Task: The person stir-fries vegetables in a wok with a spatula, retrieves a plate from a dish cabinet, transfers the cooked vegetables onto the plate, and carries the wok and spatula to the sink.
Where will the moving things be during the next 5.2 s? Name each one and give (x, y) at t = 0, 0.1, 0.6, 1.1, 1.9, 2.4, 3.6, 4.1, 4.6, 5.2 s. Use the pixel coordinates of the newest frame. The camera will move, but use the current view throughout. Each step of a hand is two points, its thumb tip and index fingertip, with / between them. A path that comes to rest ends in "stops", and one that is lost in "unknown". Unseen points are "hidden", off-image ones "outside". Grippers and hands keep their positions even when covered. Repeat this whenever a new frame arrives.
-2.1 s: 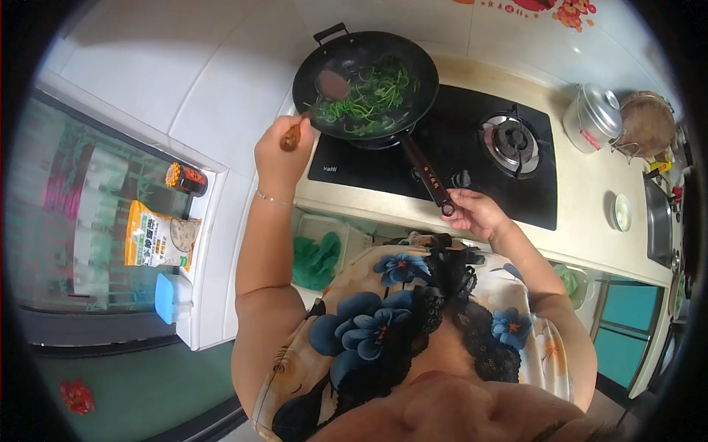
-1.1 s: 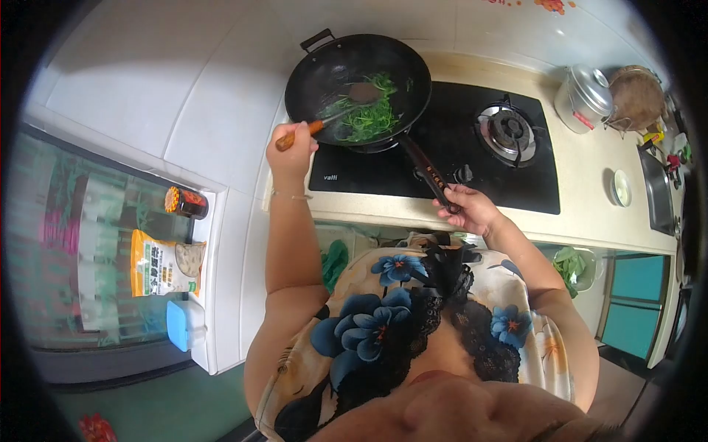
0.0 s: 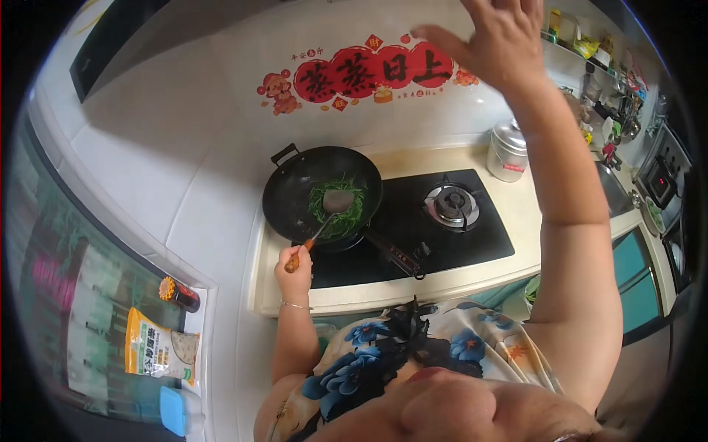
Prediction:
metal spatula with wooden handle: (320, 230) (320, 230) (312, 234) (324, 238) (316, 219) (306, 226) (304, 243) (294, 231) (295, 223) (291, 221)
left hand: (304, 248)/(304, 250) (307, 249)/(306, 251) (300, 251)/(297, 253) (311, 256)/(307, 257) (311, 236)/(307, 234) (287, 229)/(288, 235) (281, 250)/(281, 252) (286, 243)/(283, 244) (293, 244)/(289, 242) (286, 232)/(281, 231)
right hand: (424, 31)/outside outside (390, 96)/(371, 27) (405, 253)/(403, 246) (408, 240)/(404, 257) (395, 255)/(392, 269) (404, 262)/(399, 272) (406, 268)/(405, 278) stops

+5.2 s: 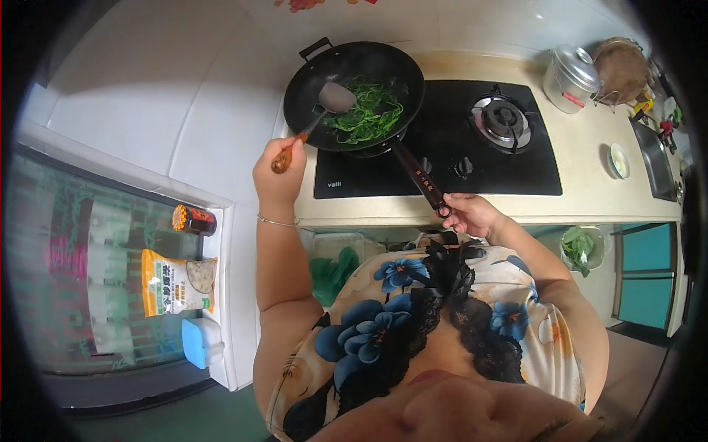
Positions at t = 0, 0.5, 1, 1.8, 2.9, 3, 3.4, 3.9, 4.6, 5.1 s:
metal spatula with wooden handle: (313, 125) (290, 107) (285, 113) (299, 118) (341, 121) (341, 121) (341, 121) (341, 121) (341, 121) hidden
black wok: (354, 96) (354, 95) (353, 95) (354, 94) (352, 79) stops
left hand: (299, 144)/(293, 143) (277, 96)/(268, 104) (277, 104)/(267, 111) (308, 140)/(301, 137) (379, 256)/(377, 254) (407, 296)/(405, 295) (425, 294)/(422, 292) (502, 280)/(495, 277) (564, 305)/(557, 301) (597, 278)/(594, 276)
right hand: (447, 196)/(441, 203) (447, 195)/(442, 204) (449, 197)/(444, 205) (451, 200)/(443, 205) (489, 236)/(483, 248) (540, 266)/(532, 278) (566, 302)/(557, 306) (596, 326)/(588, 325) (631, 372)/(627, 372) unknown

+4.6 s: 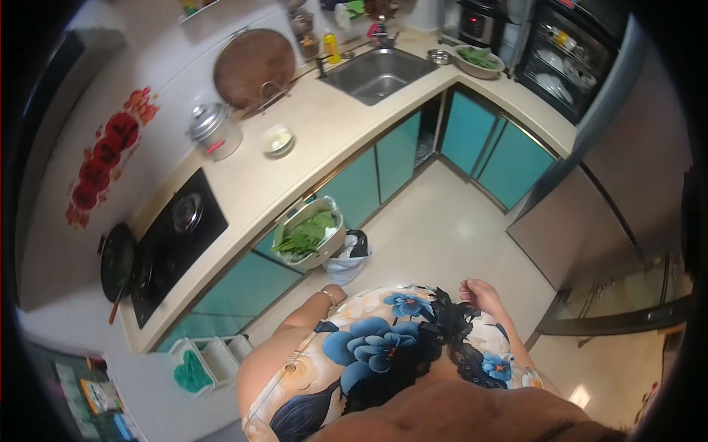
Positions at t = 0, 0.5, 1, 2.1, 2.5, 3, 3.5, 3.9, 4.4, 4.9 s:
white patterned plate: hidden hidden hidden hidden hidden (563, 56) (560, 62) (566, 59) (569, 55) (593, 82)
black-framed glass cabinet door: (564, 64) (564, 64) (564, 64) (558, 25) (556, 30) (528, 6) outside outside outside (560, 12)
left hand: (345, 294)/(340, 295) (374, 240)/(372, 241) (408, 197)/(407, 201) (458, 145)/(454, 145) (528, 64)/(520, 59) (546, 63)/(535, 48) (542, 56)/(532, 43) (541, 53)/(532, 42) (532, 51)/(521, 43) (555, 60)/(547, 55)
right hand: (469, 280)/(464, 285) (533, 190)/(529, 193) (573, 85)/(573, 90) (586, 45)/(593, 54) (590, 61)/(586, 63) (570, 62)/(567, 68) (569, 68)/(567, 71) (569, 62)/(568, 62) (576, 65)/(576, 66) (611, 98)/(605, 97)

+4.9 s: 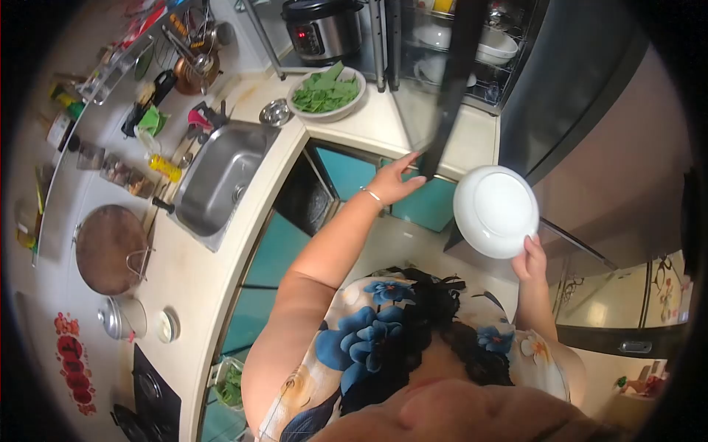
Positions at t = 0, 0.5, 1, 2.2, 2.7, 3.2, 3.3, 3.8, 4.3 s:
metal spatula with wooden handle: hidden hidden (125, 423) (125, 423) (125, 423) (97, 419) (93, 425) (92, 416) (92, 411)
white patterned plate: (496, 212) (403, 268) (337, 310) (164, 426) (139, 411) (135, 409) (135, 408) (131, 404) (132, 402)
black-framed glass cabinet door: (437, 77) (449, 67) (449, 67) hidden hidden hidden hidden hidden hidden
left hand: (422, 179)/(412, 154) (347, 275)/(378, 276) (335, 329)/(335, 312) outside (133, 438)/(134, 439) (90, 424)/(91, 424) unknown
right hand: (527, 235)/(520, 215) (445, 288)/(438, 273) (378, 300)/(376, 304) (163, 415)/(154, 408) (143, 408)/(136, 395) (141, 413)/(136, 398) (140, 411)/(135, 396) (135, 403)/(130, 390) (135, 402)/(132, 389)

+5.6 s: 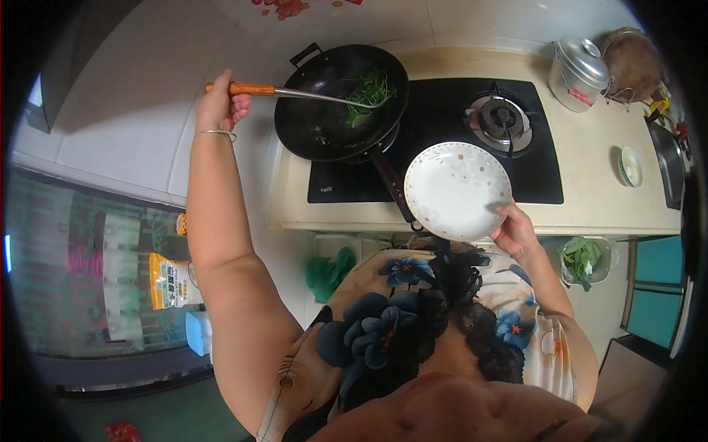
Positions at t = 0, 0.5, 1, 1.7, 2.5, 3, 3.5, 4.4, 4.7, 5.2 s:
metal spatula with wooden handle: (297, 94) (286, 100) (301, 131) (326, 135) (233, 141) (265, 176) (313, 183) (263, 135) (279, 109) (332, 111)
stir-fried leafy greens: (368, 96) (367, 98) (360, 94) (363, 89) (309, 63) (353, 112) (379, 98) (433, 115) (468, 139) (479, 153)
white patterned plate: (458, 191) (458, 189) (457, 186) (457, 165) (378, 96) (372, 105) (384, 99) (431, 118) (467, 143) (478, 156)
left hand: (230, 70)/(237, 84) (219, 88)/(228, 101) (259, 141)/(261, 141) (288, 165)/(291, 162) (159, 203)/(169, 192) (220, 233)/(215, 223) (301, 268)/(297, 262) (229, 160)/(228, 156) (246, 117)/(246, 113) (316, 142)/(316, 133)
right hand: (500, 207)/(491, 183) (499, 204)/(490, 180) (498, 200)/(490, 177) (501, 183)/(488, 163) (409, 97)/(408, 82) (410, 104)/(402, 87) (420, 105)/(414, 87) (471, 133)/(466, 113) (505, 165)/(501, 144) (513, 180)/(509, 161)

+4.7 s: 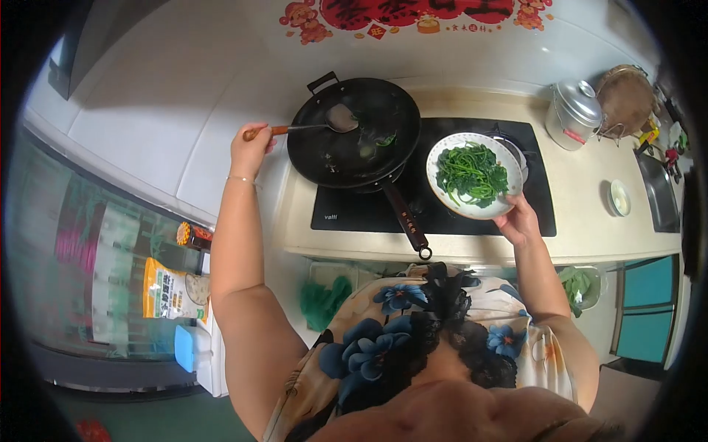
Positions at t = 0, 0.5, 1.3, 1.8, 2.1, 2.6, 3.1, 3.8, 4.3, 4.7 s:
metal spatula with wooden handle: (301, 127) (363, 134) (313, 150) (317, 144) (328, 153) (311, 164) (339, 143) (362, 150) (430, 155) (435, 163)
stir-fried leafy greens: (471, 173) (481, 187) (475, 189) (474, 191) (474, 191) (478, 191) (470, 177) (450, 147) (495, 158) (547, 183)
white patterned plate: (475, 176) (483, 188) (477, 190) (476, 192) (476, 193) (480, 193) (472, 179) (452, 149) (497, 159) (547, 185)
left hand: (268, 129)/(267, 126) (345, 161)/(347, 152) (303, 159)/(301, 153) (316, 160)/(315, 152) (317, 166)/(316, 160) (250, 156)/(253, 158) (285, 164)/(288, 163) (277, 228)/(269, 216) (335, 234)/(331, 224) (334, 199)/(351, 198)
right hand: (508, 196)/(504, 178) (515, 210)/(510, 193) (510, 208)/(505, 192) (509, 212)/(501, 194) (509, 211)/(504, 194) (513, 215)/(508, 195) (505, 199)/(502, 180) (487, 167)/(482, 145) (523, 184)/(522, 164) (561, 212)/(562, 199)

